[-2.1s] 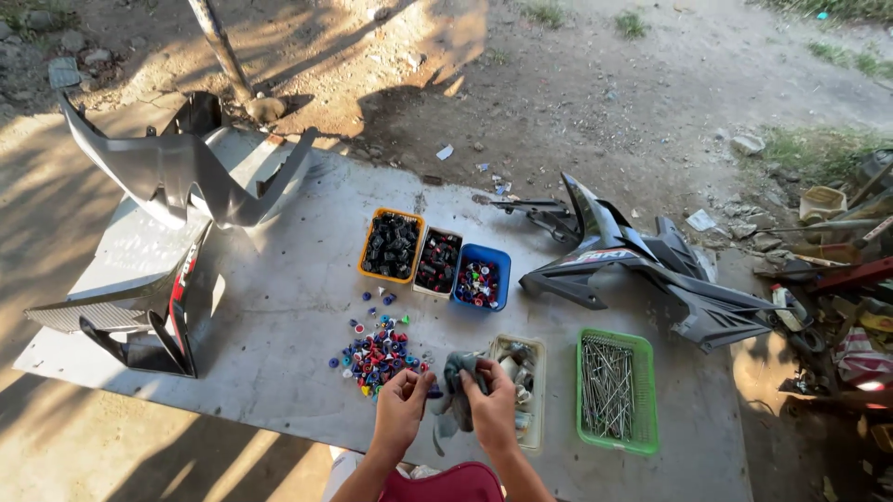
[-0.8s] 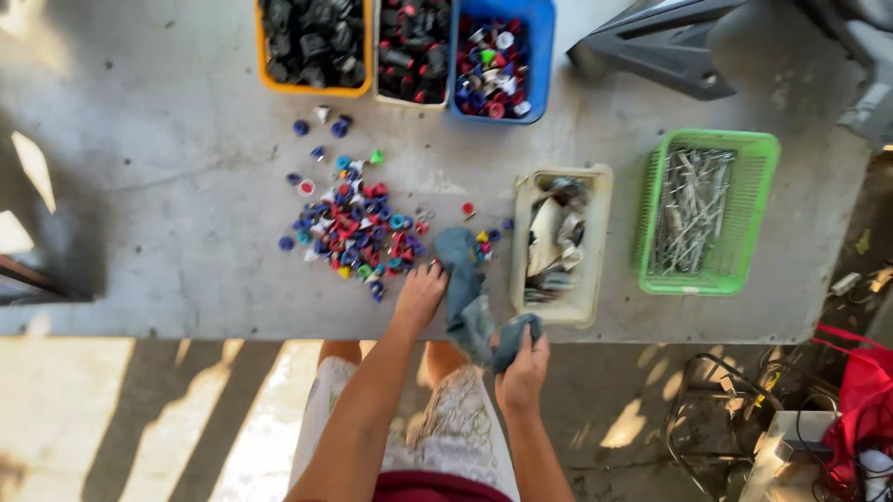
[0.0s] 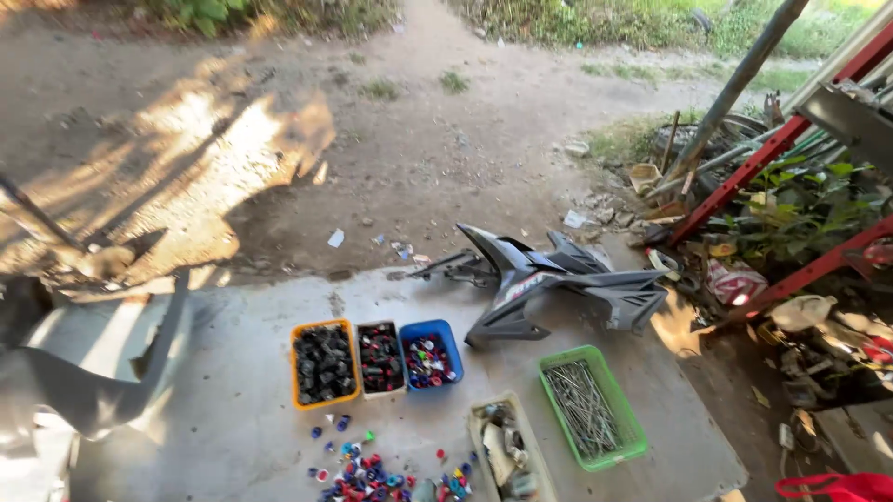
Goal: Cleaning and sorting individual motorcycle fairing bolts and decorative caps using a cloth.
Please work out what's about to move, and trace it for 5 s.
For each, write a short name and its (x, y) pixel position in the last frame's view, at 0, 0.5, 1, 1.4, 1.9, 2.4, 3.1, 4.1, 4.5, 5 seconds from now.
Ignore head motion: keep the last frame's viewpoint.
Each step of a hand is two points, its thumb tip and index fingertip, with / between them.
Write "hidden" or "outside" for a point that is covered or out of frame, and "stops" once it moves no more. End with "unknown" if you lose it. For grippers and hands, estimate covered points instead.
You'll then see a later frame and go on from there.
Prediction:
red cap bolt: hidden hidden hidden hidden hidden outside hidden (359, 464) (399, 391) hidden

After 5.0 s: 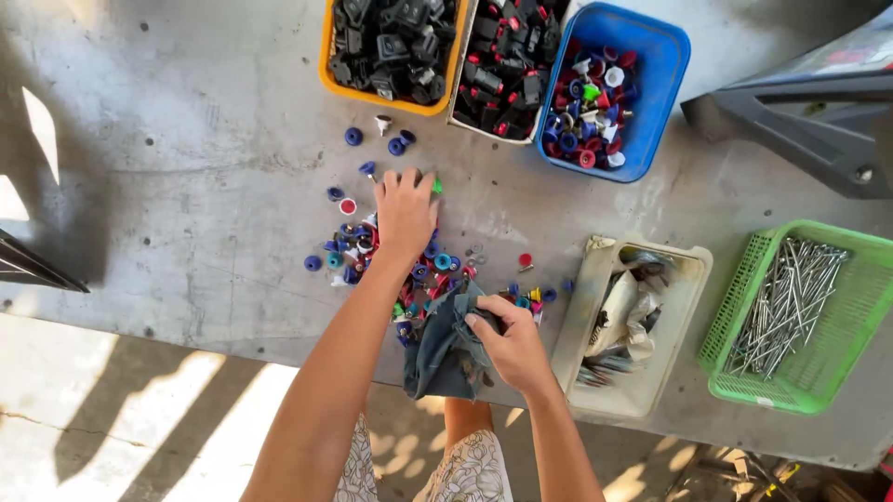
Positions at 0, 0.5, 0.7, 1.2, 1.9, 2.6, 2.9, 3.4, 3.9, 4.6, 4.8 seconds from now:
grey-blue cloth: (448, 344) (468, 390) (475, 495) outside outside hidden outside outside outside outside outside
green cap bolt: (437, 185) (454, 364) outside outside outside outside outside outside outside outside outside
left hand: (438, 204)/(432, 179) (458, 378)/(469, 354) outside outside outside outside unknown
right hand: (469, 318)/(462, 308) (482, 380)/(494, 357) outside outside unknown

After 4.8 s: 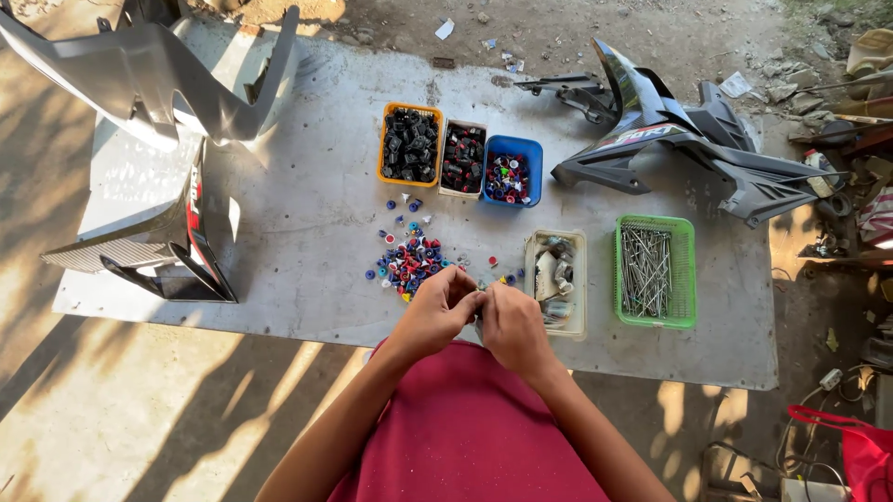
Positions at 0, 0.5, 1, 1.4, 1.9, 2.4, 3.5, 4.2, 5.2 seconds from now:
grey-blue cloth: (481, 318) (504, 318) (470, 258) (460, 263) (452, 251) (472, 248) (488, 269) (493, 272) (495, 300)
green cap bolt: (430, 256) (400, 239) (477, 225) (516, 198) stops
white cap bolt: (426, 219) (426, 219) (426, 219) (426, 219) (443, 229) (457, 249) (481, 247) (486, 241) (478, 260)
left hand: (480, 298)/(479, 295) (418, 234)/(409, 228) (487, 212)/(480, 208) (419, 228)/(409, 212) (446, 247)/(443, 223) (457, 261)/(460, 250) (487, 249)/(480, 252) (503, 264)/(493, 245) (477, 256)/(473, 259)
right hand: (486, 291)/(487, 310) (551, 272)/(539, 281) (492, 221)/(495, 230) (477, 241)/(478, 230) (452, 230)/(451, 221) (465, 246)/(464, 238) (495, 248)/(489, 249) (497, 246)/(505, 238) (496, 256)/(497, 279)

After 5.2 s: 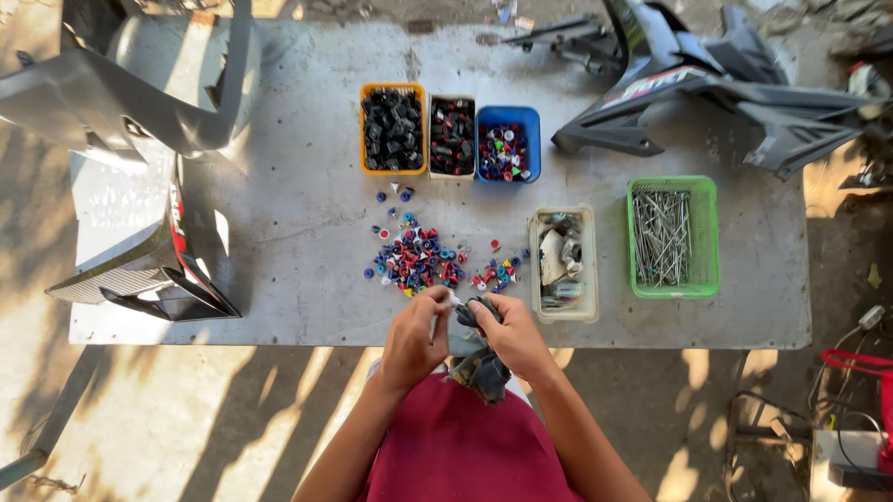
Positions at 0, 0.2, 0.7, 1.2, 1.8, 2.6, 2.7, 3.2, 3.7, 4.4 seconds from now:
grey-blue cloth: (476, 351) (482, 325) (458, 273) (447, 271) (438, 262) (481, 362) (485, 359) (484, 340) (495, 343) (504, 344)
white cap bolt: (455, 298) (423, 273) (461, 194) (489, 136) stops
teal cap bolt: (407, 216) (407, 216) (407, 216) (381, 226) (428, 262) (477, 336) (481, 338) (479, 309) (493, 321) hidden
left hand: (449, 307)/(445, 312) (429, 291)/(425, 290) (462, 208)/(458, 206) (386, 237)/(381, 234) (434, 281)/(438, 279) (473, 322)/(473, 301) (479, 317)/(481, 299) (475, 283)/(477, 275) (486, 300)/(491, 286) (495, 325)/(490, 292)
right hand: (472, 298)/(477, 326) (492, 289)/(489, 300) (476, 238)/(474, 226) (454, 244)/(452, 232) (438, 273)/(433, 269) (486, 328)/(478, 323) (492, 333)/(484, 329) (504, 290)/(484, 277) (508, 308)/(505, 293) (495, 330)/(492, 326)

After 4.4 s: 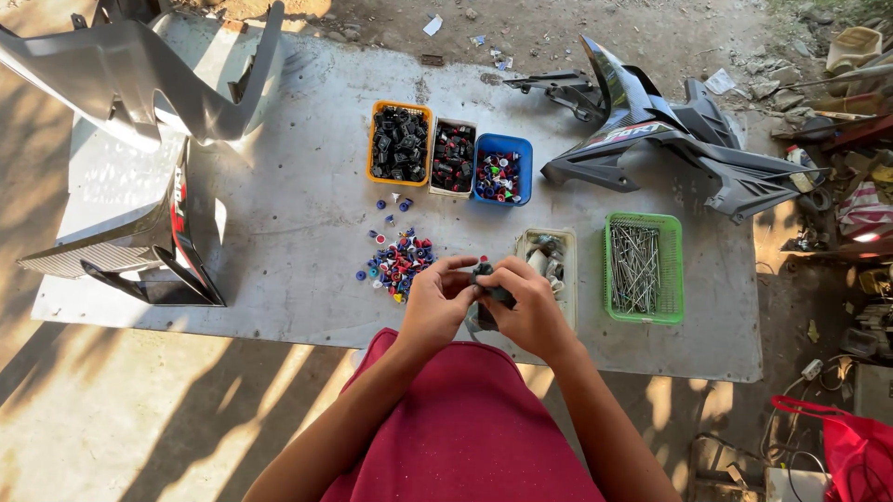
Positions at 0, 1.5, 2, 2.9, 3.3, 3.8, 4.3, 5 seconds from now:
grey-blue cloth: (487, 300) (476, 283) (490, 284) (461, 288) (450, 287) (441, 273) (445, 269) (487, 290)
teal cap bolt: hidden hidden hidden (470, 186) (462, 154) (462, 154) (462, 154) hidden
red cap bolt: hidden hidden hidden hidden hidden hidden (429, 238) (455, 278)
left hand: (480, 289)/(478, 262) (463, 272)/(464, 257) (479, 268)/(482, 249) (470, 208)/(458, 201) (407, 239)/(405, 231) (409, 251)/(409, 242) (431, 246)/(428, 235) (475, 305)/(480, 308)
right hand: (480, 288)/(479, 282) (474, 277)/(486, 254) (488, 279)/(491, 266) (478, 278)/(466, 282) (454, 307)/(450, 302) (454, 273)/(456, 270) (456, 271)/(457, 269) (493, 315)/(489, 304)

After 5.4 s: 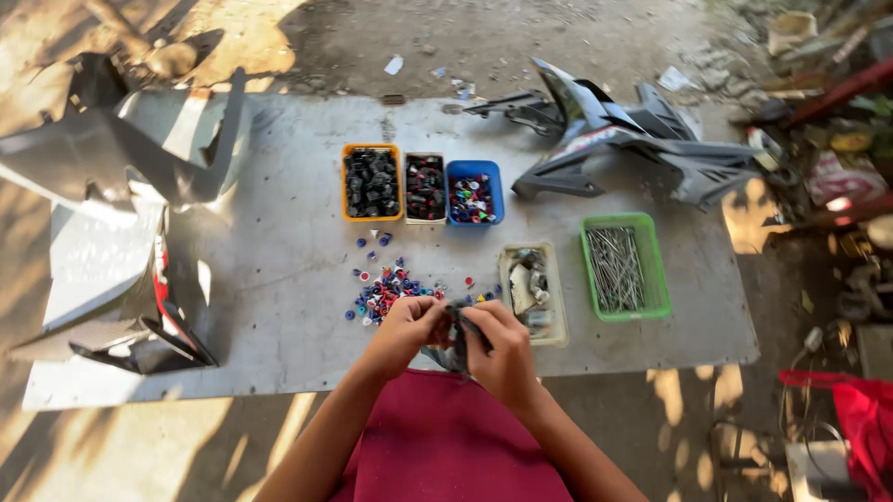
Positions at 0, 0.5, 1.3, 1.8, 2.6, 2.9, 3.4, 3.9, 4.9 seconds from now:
grey-blue cloth: (459, 342) (544, 338) (549, 371) (465, 345) (451, 356) (458, 326) (455, 310) (461, 318) (437, 320)
red cap bolt: (444, 326) hidden hidden hidden (435, 326) (406, 296) (414, 282) (419, 274) hidden
left hand: (445, 303)/(452, 319) (530, 315)/(539, 308) (510, 311)/(519, 297) (449, 340)/(461, 316) (434, 344)/(443, 318) (416, 305)/(411, 292) (437, 311)/(442, 306) (426, 283)/(424, 275) (390, 274)/(384, 266)
right hand: (463, 316)/(456, 313) (542, 330)/(549, 317) (551, 345)/(548, 342) (473, 344)/(464, 326) (453, 323)/(452, 346) (503, 287)/(496, 320) (455, 316)/(466, 330) (481, 308)/(485, 301) (444, 304)/(442, 300)

